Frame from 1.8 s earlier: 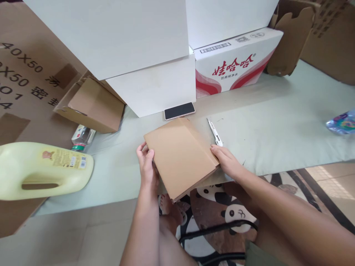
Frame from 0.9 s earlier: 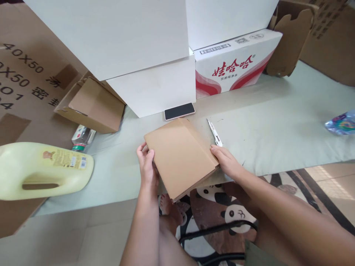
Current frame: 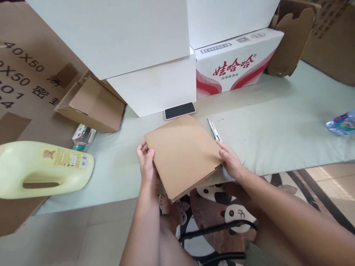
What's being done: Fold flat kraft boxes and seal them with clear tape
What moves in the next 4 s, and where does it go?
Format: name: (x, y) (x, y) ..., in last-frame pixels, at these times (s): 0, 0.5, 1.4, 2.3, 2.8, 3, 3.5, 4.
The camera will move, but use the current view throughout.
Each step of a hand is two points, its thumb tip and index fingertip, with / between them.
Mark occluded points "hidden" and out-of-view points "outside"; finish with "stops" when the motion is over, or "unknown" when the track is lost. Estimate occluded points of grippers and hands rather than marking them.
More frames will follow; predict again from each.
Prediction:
kraft cardboard box: (182, 156) (179, 152) (159, 135) (166, 128) (171, 123) (168, 125) (163, 137) (184, 148)
white craft knife: (215, 131) (215, 131) (217, 133) (219, 160) (217, 157) (219, 159) (231, 136) hidden
left hand: (152, 148)/(146, 145) (142, 147)/(140, 144) (137, 153)/(127, 153) unknown
right hand: (214, 150)/(206, 148) (209, 154)/(208, 143) (216, 147)/(213, 144) (216, 162)/(206, 156) (216, 159)/(209, 154) (218, 158)/(209, 153) (224, 148)/(220, 139) (221, 150)/(221, 134)

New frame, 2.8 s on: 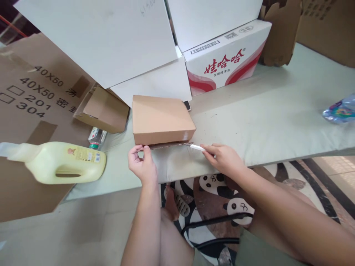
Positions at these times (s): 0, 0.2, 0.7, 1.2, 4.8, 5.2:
kraft cardboard box: (162, 122) (160, 124) (158, 134) (176, 142) (197, 154) (172, 130)
white craft knife: (199, 149) (199, 150) (213, 130) hidden hidden (220, 135)
left hand: (146, 146)/(141, 147) (142, 147)/(136, 149) (142, 158)/(134, 151) (134, 147)/(145, 148) (164, 155)/(165, 152) (151, 145)/(150, 148)
right hand: (204, 152)/(200, 148) (205, 151)/(199, 147) (213, 142)/(211, 134) (208, 144)/(210, 129) (221, 124)/(212, 134) (206, 149)/(205, 149)

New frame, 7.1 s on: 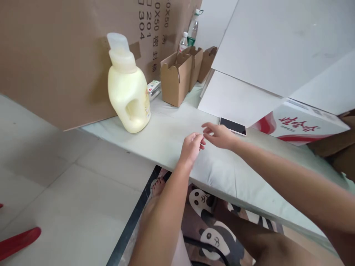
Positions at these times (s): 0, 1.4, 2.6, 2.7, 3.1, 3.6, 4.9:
kraft cardboard box: (176, 78) (221, 156) (226, 161) (226, 161) (226, 162) (227, 163) (228, 164)
left hand: (203, 136)/(204, 141) (220, 137)/(218, 133) (238, 136)/(242, 143) (238, 136)/(240, 143) (236, 136)/(238, 145) (235, 136)/(238, 145) (234, 137)/(239, 145)
right hand: (204, 135)/(200, 129) (273, 170)/(284, 154) (282, 184)/(289, 164) (282, 179)/(287, 165) (284, 178)/(287, 166) (284, 178)/(286, 166) (290, 179)/(289, 167)

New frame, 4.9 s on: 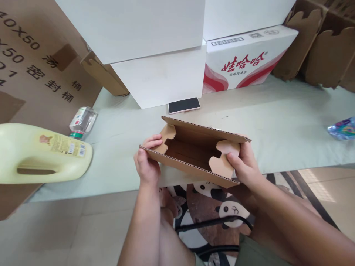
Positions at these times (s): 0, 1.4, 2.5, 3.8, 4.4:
kraft cardboard box: (194, 151) (194, 152) (192, 152) (197, 144) (198, 146)
left hand: (136, 148)/(161, 144) (135, 149)/(161, 145) (135, 149)/(161, 145) (164, 139)/(168, 142) (166, 139)/(178, 143)
right hand: (227, 153)/(226, 137) (227, 152)/(225, 136) (226, 152)/(227, 138) (224, 166)/(204, 148) (224, 154)/(223, 128)

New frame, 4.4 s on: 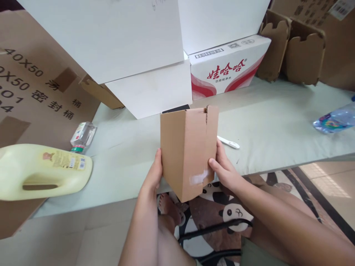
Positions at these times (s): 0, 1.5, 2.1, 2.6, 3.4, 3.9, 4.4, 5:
kraft cardboard box: (189, 151) (190, 145) (190, 145) (191, 145) (189, 144) (184, 137) (177, 136) (184, 151)
left hand: (159, 147)/(172, 149) (164, 150)/(174, 153) (164, 149)/(173, 154) (164, 151)/(174, 155) (164, 151)/(173, 159) (178, 176)/(170, 144) (144, 164)/(165, 148) (156, 152)/(155, 141)
right hand: (210, 157)/(210, 133) (210, 152)/(207, 134) (210, 152)/(207, 134) (211, 152)/(208, 134) (206, 162)/(205, 136) (206, 159)/(202, 138) (215, 168)/(204, 146) (208, 148)/(203, 139)

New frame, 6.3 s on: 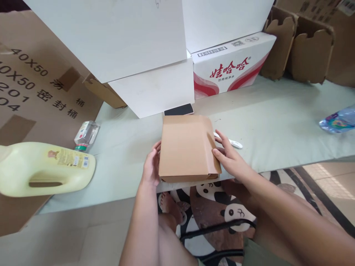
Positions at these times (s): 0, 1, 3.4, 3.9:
kraft cardboard box: (189, 148) (181, 144) (178, 147) (179, 147)
left hand: (155, 147)/(162, 142) (154, 147)/(167, 146) (157, 147)/(163, 143) (163, 154)/(165, 148)
right hand: (213, 148)/(213, 130) (207, 153)/(203, 137) (202, 166)/(198, 142) (204, 162)/(200, 143)

